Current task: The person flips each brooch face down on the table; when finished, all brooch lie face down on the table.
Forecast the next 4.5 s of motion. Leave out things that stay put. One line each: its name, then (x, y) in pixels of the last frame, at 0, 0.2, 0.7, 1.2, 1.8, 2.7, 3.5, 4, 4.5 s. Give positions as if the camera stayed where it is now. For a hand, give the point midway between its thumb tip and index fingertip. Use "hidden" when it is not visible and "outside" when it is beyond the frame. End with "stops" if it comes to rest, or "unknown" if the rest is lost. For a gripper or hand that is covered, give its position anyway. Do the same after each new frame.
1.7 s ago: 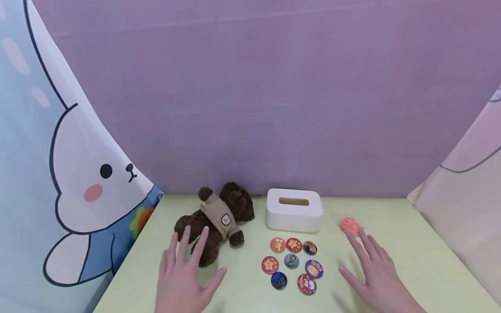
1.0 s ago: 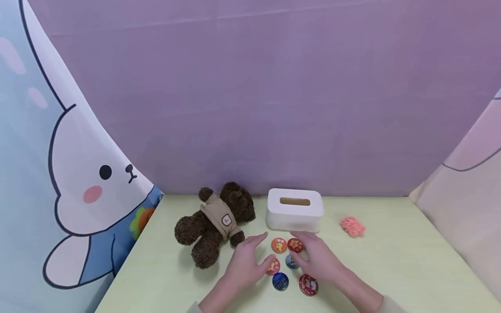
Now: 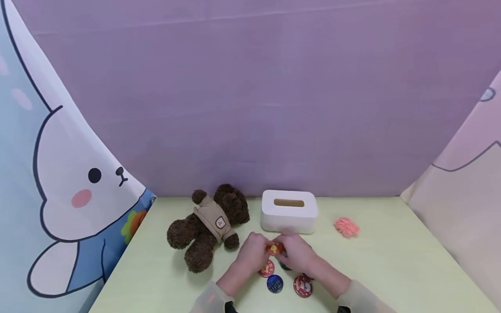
orange round brooch: (274, 248) (274, 248) (275, 236) (274, 228) (271, 225) (273, 233) (271, 235) (270, 242) (270, 243)
left hand: (270, 249) (271, 249) (270, 235) (270, 227) (267, 224) (266, 228) (267, 237) (266, 242) (266, 244)
right hand: (273, 251) (271, 249) (272, 238) (275, 231) (275, 229) (275, 227) (273, 238) (270, 244) (268, 245)

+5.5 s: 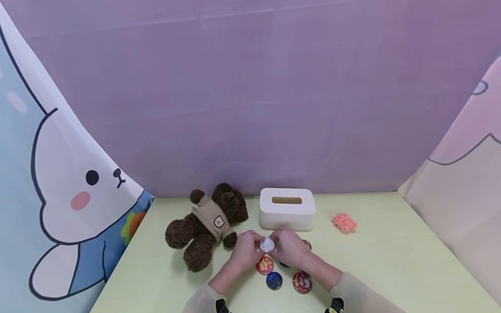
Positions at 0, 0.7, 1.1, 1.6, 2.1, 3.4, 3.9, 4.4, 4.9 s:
small red star brooch: (287, 244) (287, 244) (287, 244) (287, 244) (287, 244) (290, 238) (290, 231) (285, 227) (287, 227)
left hand: (263, 246) (266, 248) (265, 245) (276, 238) (283, 241) (286, 237) (285, 230) (280, 223) (282, 225)
right hand: (267, 248) (267, 249) (271, 245) (287, 241) (293, 246) (291, 241) (292, 236) (290, 232) (291, 229)

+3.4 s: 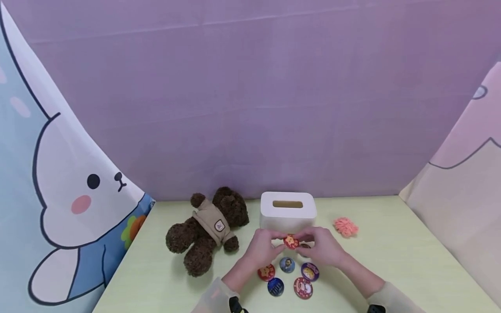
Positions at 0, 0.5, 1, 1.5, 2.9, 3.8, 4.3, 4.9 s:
small red star brooch: (291, 242) (290, 235) (286, 231) (288, 231) (285, 237) (287, 243) stops
left hand: (287, 241) (285, 234) (281, 227) (283, 229) (285, 238) (286, 246) stops
right hand: (292, 245) (293, 240) (290, 236) (292, 233) (291, 239) (288, 246) stops

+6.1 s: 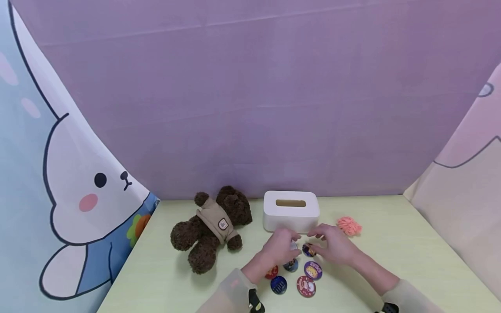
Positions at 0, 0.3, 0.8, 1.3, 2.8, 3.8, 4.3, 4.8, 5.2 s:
dark blue and orange brooch: (309, 250) (309, 250) (310, 251) (312, 244) (310, 229) (312, 239) (311, 244) (310, 249) (310, 249)
left hand: (300, 246) (304, 248) (307, 253) (310, 243) (306, 224) (309, 240) (309, 246) (307, 251) (307, 251)
right hand: (308, 243) (313, 249) (312, 255) (312, 247) (314, 228) (313, 242) (312, 247) (312, 252) (311, 254)

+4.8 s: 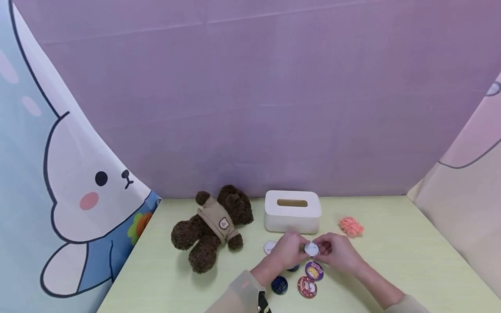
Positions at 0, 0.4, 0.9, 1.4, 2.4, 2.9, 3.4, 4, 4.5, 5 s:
purple and yellow brooch: (315, 271) (315, 271) (315, 271) (315, 271) (315, 271) (315, 261) (314, 252) (315, 242) stops
left hand: (309, 251) (309, 252) (308, 252) (309, 261) (309, 271) (309, 259) (309, 249) (308, 237) (310, 234) (311, 240)
right hand: (313, 253) (312, 254) (313, 254) (318, 266) (316, 275) (317, 265) (317, 256) (319, 246) stops

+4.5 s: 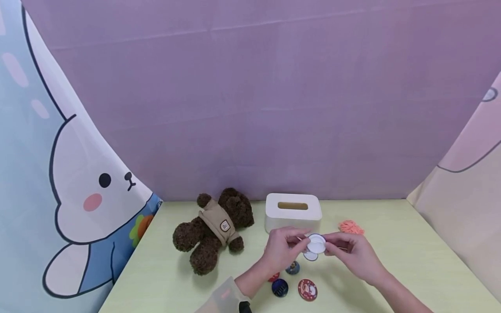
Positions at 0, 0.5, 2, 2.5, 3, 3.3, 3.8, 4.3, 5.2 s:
purple and yellow brooch: (316, 243) (316, 246) (319, 262) (319, 267) stops
left hand: (310, 236) (311, 242) (316, 263) (316, 268) (316, 269) (316, 269) (314, 266) (302, 284) (305, 292)
right hand: (321, 244) (320, 244) (319, 264) (319, 270) (319, 272) (319, 272) (320, 271) (315, 284) (309, 297)

